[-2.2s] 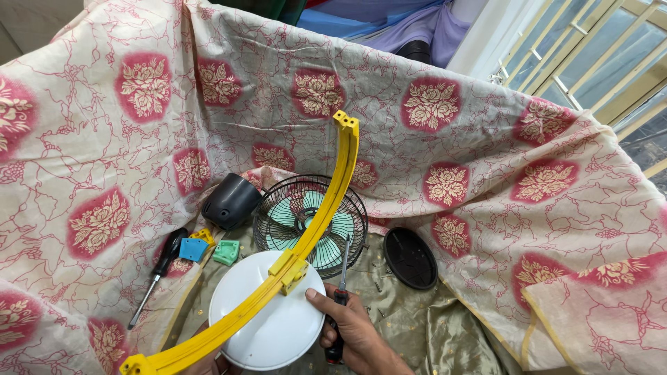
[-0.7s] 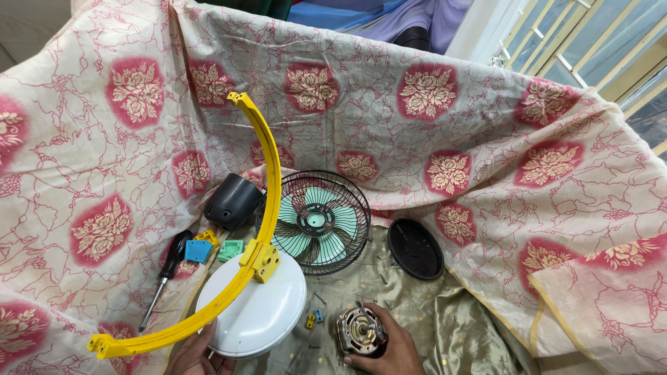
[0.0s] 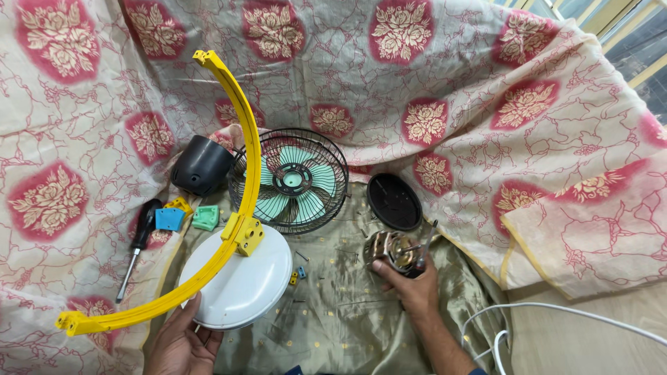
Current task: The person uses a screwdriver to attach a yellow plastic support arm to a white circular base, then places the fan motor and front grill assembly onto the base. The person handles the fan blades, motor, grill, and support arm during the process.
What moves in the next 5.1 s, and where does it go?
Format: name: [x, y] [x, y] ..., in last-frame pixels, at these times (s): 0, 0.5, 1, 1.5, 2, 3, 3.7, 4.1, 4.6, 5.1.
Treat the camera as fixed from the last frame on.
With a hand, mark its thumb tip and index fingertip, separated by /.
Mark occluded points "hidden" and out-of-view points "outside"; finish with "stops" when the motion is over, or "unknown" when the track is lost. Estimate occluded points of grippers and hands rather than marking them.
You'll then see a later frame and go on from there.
white round base with yellow curved arm: [236, 270] [224, 269] [217, 268] [202, 273] [206, 276] [211, 279] [221, 280] stops
screwdriver with black and red handle: [421, 256] [446, 249] [442, 263] [302, 274] [345, 259] [309, 299] [303, 311] [305, 308] [299, 302] [300, 298]
metal fan motor: [397, 253] [428, 244] [416, 251] stops
small blue plastic clip: [302, 273] [302, 273] [302, 273] [302, 267] [336, 255] stops
small yellow plastic clip: [294, 278] [294, 278] [294, 278] [295, 277] [315, 267] [355, 247] stops
left hand: [194, 296]/[198, 284] [184, 301]/[184, 289] [176, 298]/[179, 286] [161, 308]/[163, 295] [166, 309]/[169, 296] [169, 313]/[170, 301] [183, 312]/[183, 300] stops
right hand: [379, 266]/[399, 243] [408, 250]/[435, 238] [411, 264]/[468, 251] [293, 288]/[300, 255] [344, 264]/[344, 250] [314, 305]/[307, 293] [309, 312]/[305, 302] [312, 314]/[306, 299] [313, 310]/[310, 296] [312, 309]/[311, 292]

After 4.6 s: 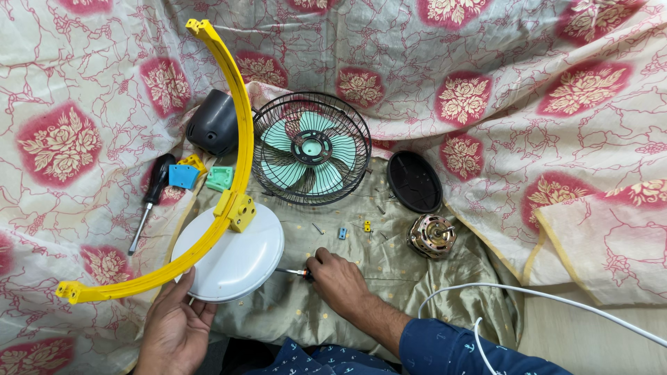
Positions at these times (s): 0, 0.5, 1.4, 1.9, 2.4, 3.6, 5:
white round base with yellow curved arm: [228, 244] [230, 243] [231, 244] [232, 244] [234, 244] [269, 248] [315, 252]
screwdriver with black and red handle: [305, 273] [307, 269] [343, 236] [374, 215] [369, 215] [406, 213] [383, 256]
left hand: [187, 271]/[188, 259] [190, 273]/[190, 262] [191, 273]/[193, 262] [192, 271]/[195, 262] [194, 273]/[196, 264] [234, 277]/[235, 269] [288, 256]/[290, 262]
right hand: [319, 282]/[317, 268] [318, 281]/[318, 265] [337, 244]/[342, 234] [361, 219]/[366, 214] [361, 220]/[367, 215] [394, 212]/[400, 214] [354, 263]/[362, 260]

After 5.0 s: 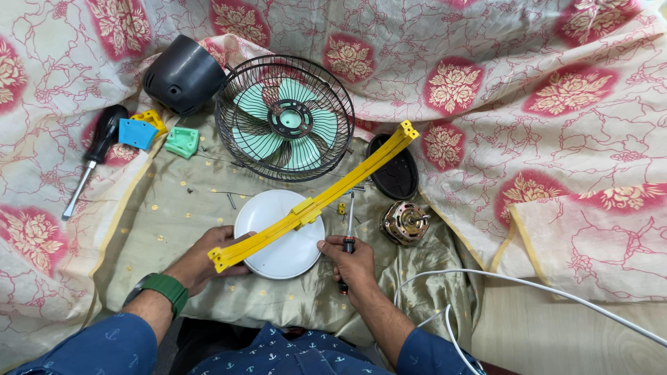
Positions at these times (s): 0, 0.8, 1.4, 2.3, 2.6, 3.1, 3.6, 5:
screwdriver with black and red handle: [349, 241] [357, 249] [310, 220] [320, 228] [329, 233] [337, 234] [339, 233] [374, 235]
small dark screw: [189, 191] [192, 189] [277, 217] hidden hidden hidden hidden hidden
left hand: [251, 233]/[252, 240] [193, 196]/[183, 184] [268, 218]/[272, 220] [210, 164]/[202, 159] [210, 157]/[200, 146] [199, 146]/[195, 143] [205, 136]/[195, 136] [347, 212]/[340, 226]
right hand: [320, 245]/[328, 242] [334, 244]/[338, 253] [280, 223]/[280, 213] [293, 233]/[296, 233] [300, 235]/[304, 234] [310, 235]/[314, 234] [312, 235]/[315, 234] [349, 228]/[350, 225]

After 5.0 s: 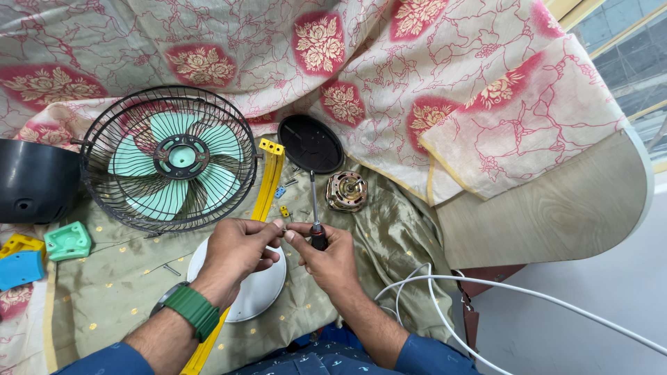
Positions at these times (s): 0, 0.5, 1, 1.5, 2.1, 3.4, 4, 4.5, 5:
screwdriver with black and red handle: [317, 228] [315, 206] [313, 182] [314, 173] [302, 161] [283, 170] [284, 171] [274, 177] [298, 196]
black round plastic cover: [311, 144] [311, 144] [311, 144] [296, 140] [299, 132] [296, 139] [290, 142] [287, 147] [294, 145]
left hand: [279, 223]/[281, 238] [197, 230]/[212, 244] [158, 255]/[178, 264] [141, 265]/[162, 273] [142, 265]/[163, 275] [128, 277]/[153, 286] [125, 281]/[149, 289] [131, 280]/[153, 291] [142, 278]/[161, 289]
right hand: [290, 236]/[290, 230] [303, 215]/[309, 212] [297, 182]/[299, 185] [300, 167]/[302, 169] [294, 166]/[299, 155] [278, 185]/[285, 172] [280, 178]/[285, 169] [275, 188]/[273, 176] [285, 205]/[289, 202]

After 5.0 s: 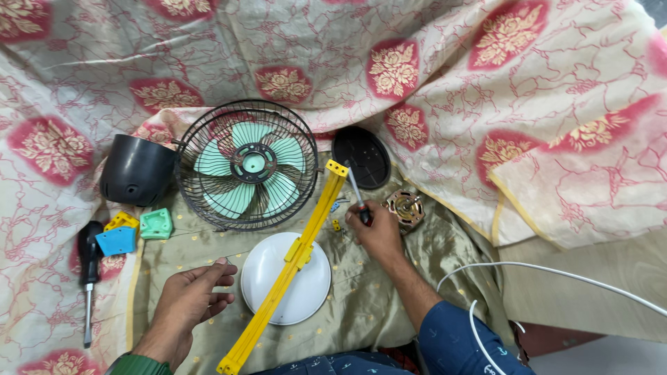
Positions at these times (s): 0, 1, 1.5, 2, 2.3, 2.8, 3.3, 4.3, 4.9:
white round base with yellow curved arm: [288, 274] [288, 274] [288, 274] [288, 274] [288, 274] [288, 274] [293, 277] [213, 280] [186, 283]
screwdriver with black and red handle: [363, 208] [383, 248] [384, 251] [437, 223] [425, 217] [427, 214] stops
left hand: [222, 263]/[234, 275] [208, 284]/[207, 303] [231, 209]/[228, 228] [224, 206]/[229, 224] [224, 207]/[228, 215] [200, 208]/[217, 222] [306, 283]/[278, 258] [216, 281]/[198, 266] [191, 280]/[172, 271]
right hand: [349, 215]/[353, 213] [373, 255]/[377, 256] [370, 254]/[376, 265] [406, 221]/[442, 208] [391, 226]/[427, 200] [390, 227]/[422, 200] stops

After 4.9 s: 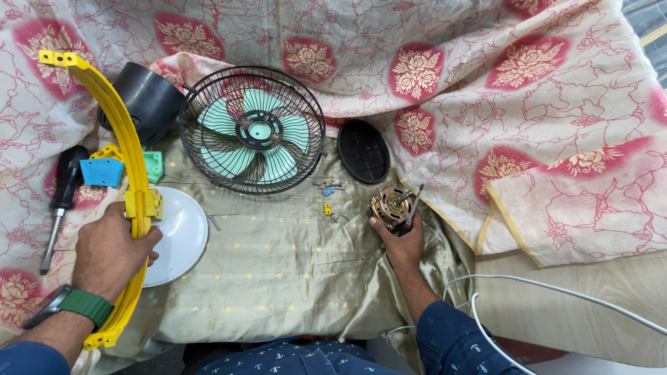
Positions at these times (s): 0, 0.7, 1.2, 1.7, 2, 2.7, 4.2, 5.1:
screwdriver with black and red handle: [410, 217] [397, 216] [313, 223] [304, 230] [305, 234] [346, 212] [376, 199] [365, 204]
metal fan motor: [392, 207] [373, 208] [285, 226] [278, 234] [278, 235] [289, 234] stops
black wire fan grill with center ring: [258, 130] [258, 130] [258, 130] [258, 130] [258, 130] [255, 133] [288, 230] [287, 233]
left hand: [159, 231]/[138, 218] [94, 207]/[74, 205] [223, 221]/[207, 202] [254, 227]/[242, 233] [262, 232]/[253, 238] [222, 170]/[226, 186] [211, 237]/[226, 243] [218, 241]/[232, 251]
right hand: [373, 221]/[400, 206] [356, 223]/[373, 209] [274, 250]/[299, 207] [271, 263]/[285, 214] [280, 268]/[293, 211] [323, 213]/[326, 201] [358, 195]/[348, 192] [348, 200]/[341, 200]

